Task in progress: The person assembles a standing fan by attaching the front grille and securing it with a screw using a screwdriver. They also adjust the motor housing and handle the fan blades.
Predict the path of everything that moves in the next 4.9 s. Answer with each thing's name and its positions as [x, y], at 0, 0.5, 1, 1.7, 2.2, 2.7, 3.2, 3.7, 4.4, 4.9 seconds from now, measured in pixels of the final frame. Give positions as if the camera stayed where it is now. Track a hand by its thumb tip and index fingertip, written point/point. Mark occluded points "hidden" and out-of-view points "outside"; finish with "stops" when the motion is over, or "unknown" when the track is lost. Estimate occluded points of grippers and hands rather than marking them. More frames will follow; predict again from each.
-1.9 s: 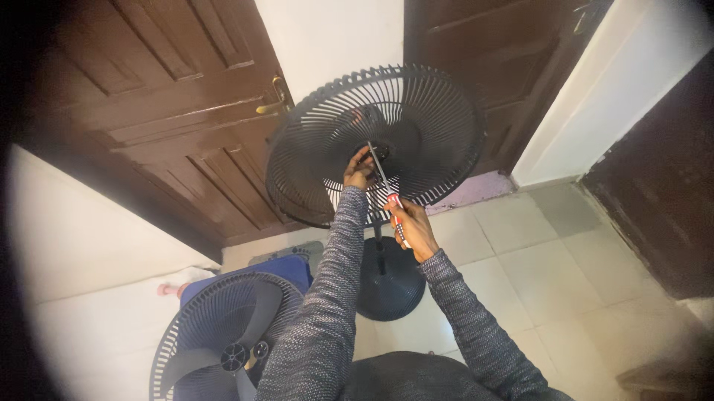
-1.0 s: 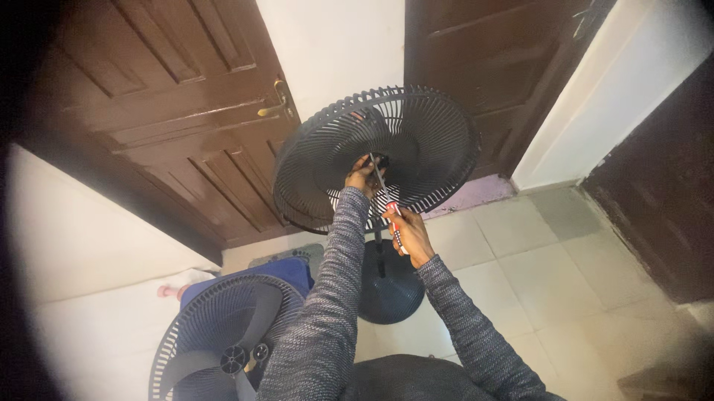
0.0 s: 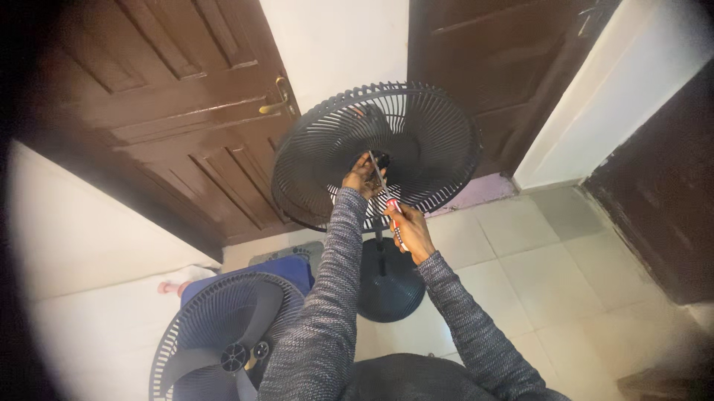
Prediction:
screwdriver with red and white flag-patterned handle: [390, 202] [397, 207] [393, 200] [388, 193] [389, 190] stops
left hand: [368, 166]/[369, 153] [366, 163]/[372, 157] [367, 163]/[370, 154] [374, 167]/[383, 162] [378, 164]/[381, 158] [381, 167]/[383, 163] [384, 172]/[388, 167] [384, 175]/[391, 171] [376, 170]/[381, 168] [376, 169]/[374, 162]
right hand: [391, 204]/[385, 215] [397, 213]/[392, 224] [394, 207]/[389, 218] [395, 199]/[391, 205] [388, 201]/[394, 203] [390, 197]/[392, 201] [387, 197]/[389, 201] [385, 202]/[392, 202] [388, 200]/[396, 200] [386, 200]/[397, 195]

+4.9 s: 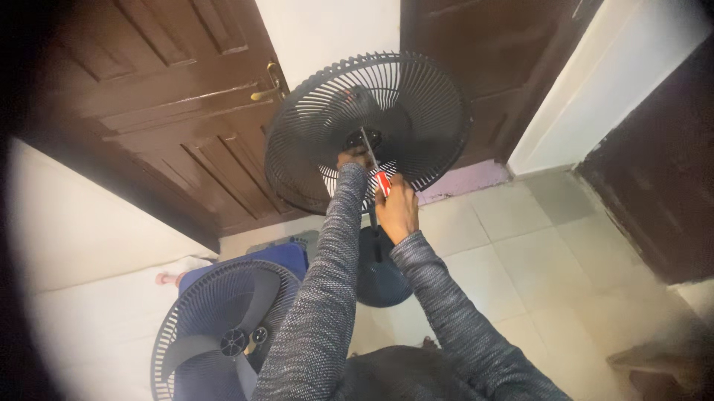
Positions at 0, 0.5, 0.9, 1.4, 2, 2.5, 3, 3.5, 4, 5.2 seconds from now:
left hand: [369, 156]/[366, 150] [370, 161]/[365, 152] [364, 161]/[355, 153] [365, 160]/[359, 153] [368, 158]/[364, 150] [365, 160]/[363, 151] [368, 159]/[362, 153] [371, 165]/[371, 162] [386, 167]/[387, 173] [377, 177]/[378, 175]
right hand: [378, 187]/[389, 182] [379, 192]/[379, 199] [381, 187]/[377, 194] [387, 187]/[376, 197] [384, 186]/[386, 193] [385, 187]/[380, 194] [389, 185]/[378, 196] [386, 187]/[383, 193] [384, 187]/[387, 190] [374, 198]/[375, 194]

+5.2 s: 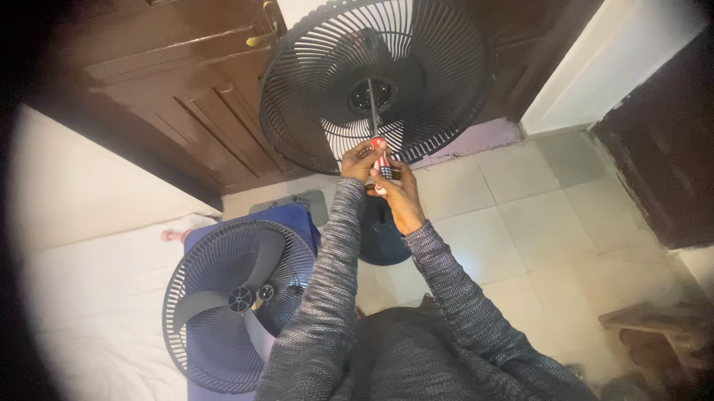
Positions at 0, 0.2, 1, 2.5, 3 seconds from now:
left hand: [382, 144]/[384, 141] [377, 145]/[385, 145] [372, 139]/[387, 142] [376, 128]/[381, 125] [376, 127]/[384, 127]
right hand: [380, 169]/[381, 164] [386, 168]/[385, 163] [391, 161]/[385, 161] [371, 96]/[367, 105] [372, 95]/[367, 100]

